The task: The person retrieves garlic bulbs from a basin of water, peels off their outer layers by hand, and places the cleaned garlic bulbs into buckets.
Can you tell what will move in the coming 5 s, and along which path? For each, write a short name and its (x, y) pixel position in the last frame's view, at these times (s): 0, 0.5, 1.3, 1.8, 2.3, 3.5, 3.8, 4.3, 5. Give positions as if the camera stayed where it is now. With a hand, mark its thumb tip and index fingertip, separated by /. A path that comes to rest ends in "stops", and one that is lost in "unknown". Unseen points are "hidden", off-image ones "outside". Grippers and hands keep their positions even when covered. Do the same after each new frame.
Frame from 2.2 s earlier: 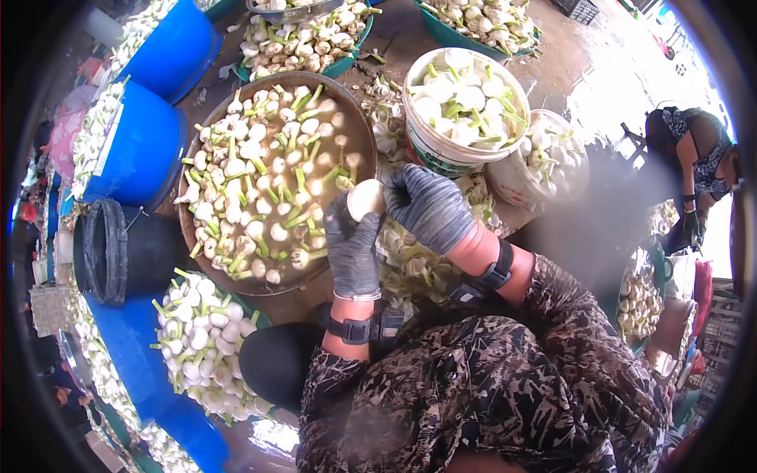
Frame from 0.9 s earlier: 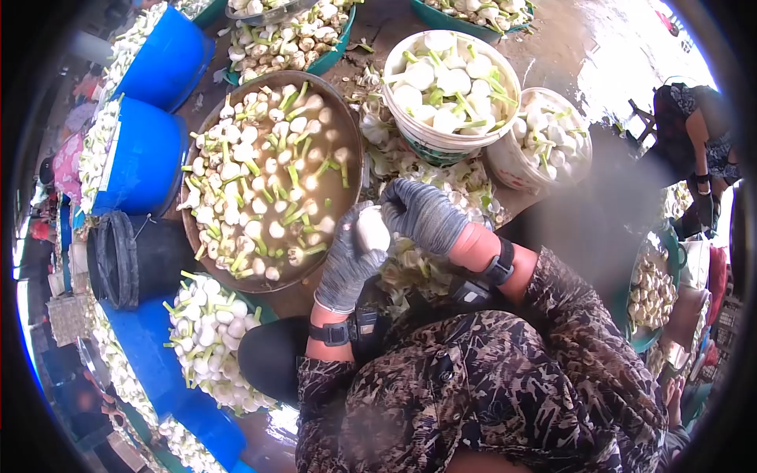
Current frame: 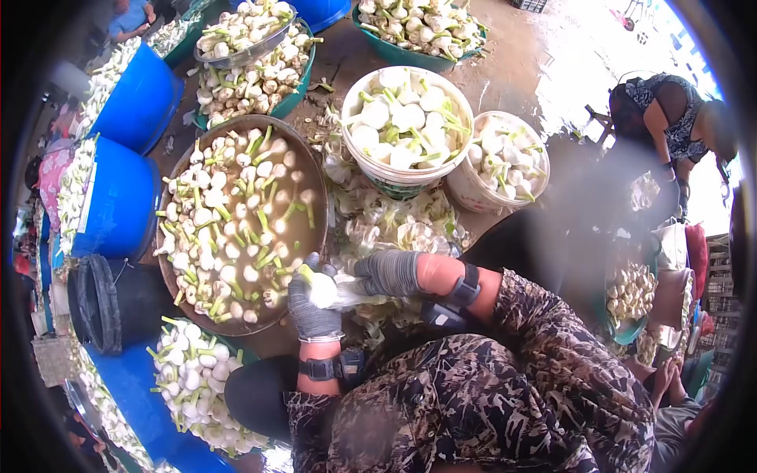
garlic bulb with green stem: (322, 289) (343, 223) hidden hidden hidden hidden hidden hidden hidden
garlic bulb with green stem: hidden hidden (287, 237) (317, 256) (322, 264) (339, 278) (326, 279) (334, 283) (337, 274)
left hand: (296, 271)/(311, 256) (332, 262)/(311, 239) (272, 277)/(271, 267) (319, 260)/(312, 247) (320, 273)/(316, 247) (346, 285)/(345, 253) (331, 289)/(332, 247) (346, 297)/(339, 250) (348, 272)/(341, 253)
right hand: (360, 291)/(361, 281) (347, 202)/(340, 197) (296, 233)/(293, 228) (337, 245)/(334, 233) (364, 209)/(372, 202) (354, 276)/(359, 265) (348, 267)/(345, 260) (355, 271)/(361, 265) (357, 276)/(362, 269)

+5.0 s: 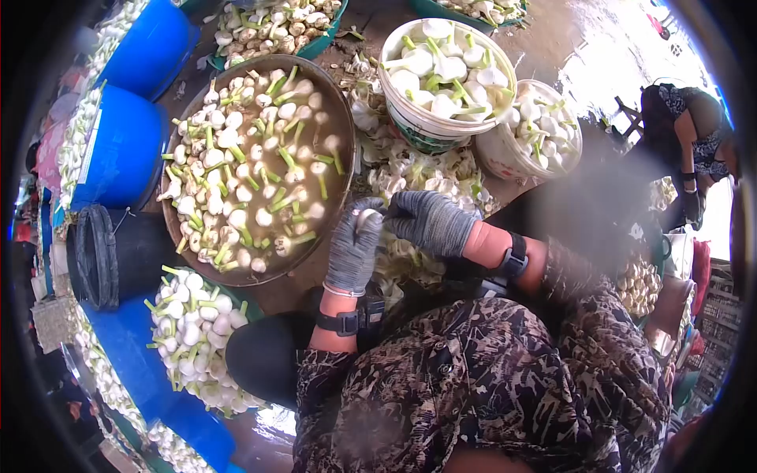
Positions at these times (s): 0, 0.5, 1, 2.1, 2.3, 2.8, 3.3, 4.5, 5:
garlic bulb with green stem: (368, 220) (378, 216) (384, 212) hidden hidden hidden hidden hidden hidden
garlic bulb with green stem: hidden hidden hidden hidden hidden (303, 170) (352, 195) (366, 212) (374, 214)
left hand: (381, 219)/(374, 198) (391, 225)/(378, 199) (386, 222)/(392, 194) (336, 212)/(328, 198) (333, 213)/(325, 198) (298, 209)/(307, 203) (352, 202)/(345, 187) (376, 221)/(375, 198) (377, 223)/(390, 199)
right hand: (391, 224)/(396, 216) (397, 201)/(401, 196) (419, 177)/(420, 175) (323, 155)/(325, 124) (326, 166)/(317, 133) (316, 181)/(301, 149) (390, 192)/(385, 173) (386, 210)/(390, 200) (394, 209)/(398, 200)

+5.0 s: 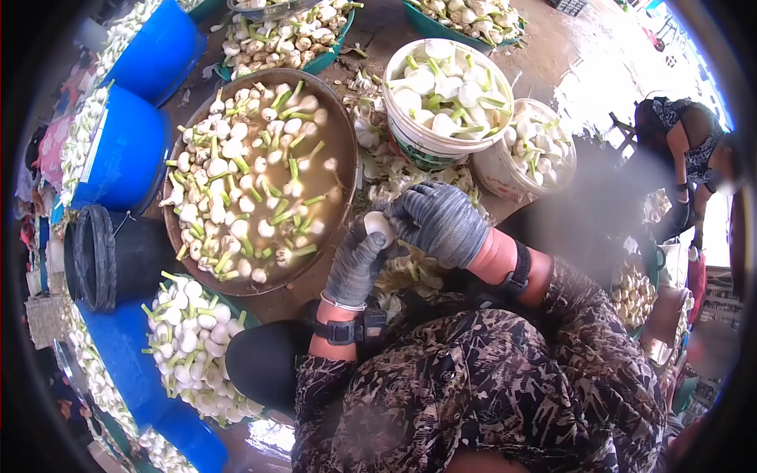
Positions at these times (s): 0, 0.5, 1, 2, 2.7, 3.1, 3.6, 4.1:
garlic bulb with green stem: hidden hidden hidden hidden hidden (329, 200) (364, 209) (364, 215)
left hand: (382, 234)/(393, 212) (395, 239)/(385, 205) (403, 237)/(388, 206) (355, 216)/(355, 203) (319, 221)/(323, 209) (309, 216)/(326, 204) (369, 209)/(360, 201) (353, 225)/(360, 201)
right hand: (398, 221)/(402, 214) (396, 216)/(404, 211) (403, 227)/(400, 220) (562, 147)/(576, 141) (326, 168)/(330, 157) (345, 197)/(335, 187) (384, 204)/(386, 200) (420, 163)/(427, 160)

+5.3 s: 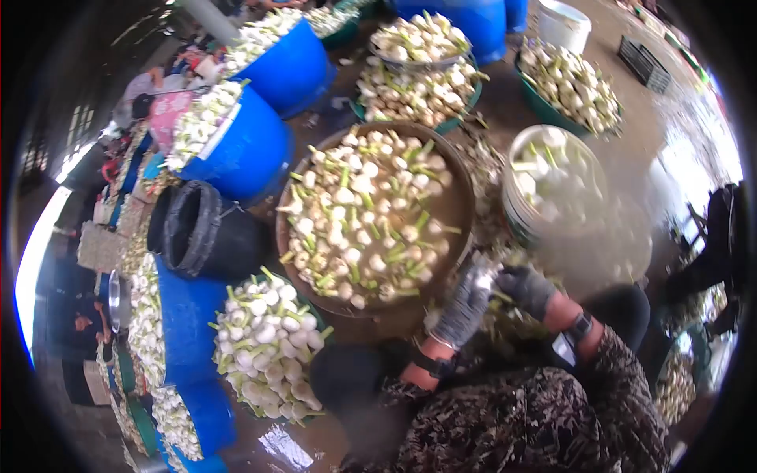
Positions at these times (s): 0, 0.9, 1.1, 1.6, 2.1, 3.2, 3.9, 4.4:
garlic bulb with green stem: hidden hidden hidden hidden hidden (471, 276) (457, 268) (466, 272)
left hand: (484, 284)/(480, 262) (487, 275)/(482, 256) (485, 277)/(484, 263) (454, 272)/(457, 262) (431, 271)/(433, 263) (482, 280)/(468, 265) (465, 272)/(455, 259) (475, 277)/(461, 268)
right hand: (495, 280)/(492, 283) (590, 223)/(589, 217) (633, 214)/(639, 195) (478, 267)/(482, 259) (451, 244)/(449, 233) (495, 274)/(497, 273) (515, 249)/(515, 247) (487, 271)/(492, 268)

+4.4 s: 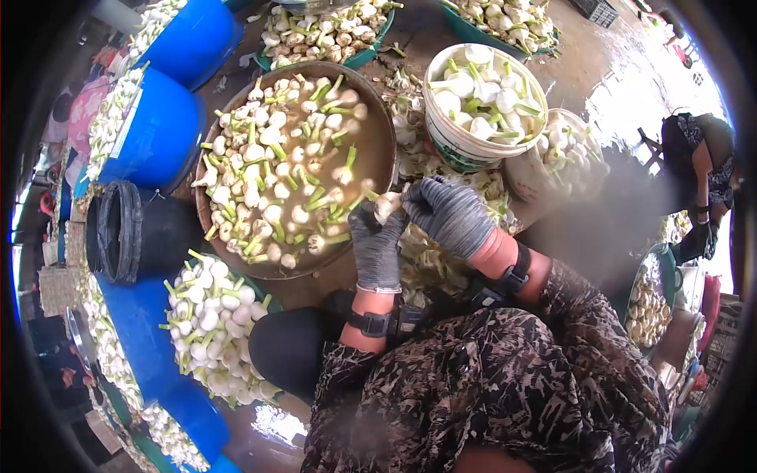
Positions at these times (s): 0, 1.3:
garlic bulb with green stem: (388, 207) (411, 220)
left hand: (401, 211)/(384, 204) (414, 225)/(420, 205)
right hand: (411, 203)/(416, 198) (431, 210)/(429, 207)

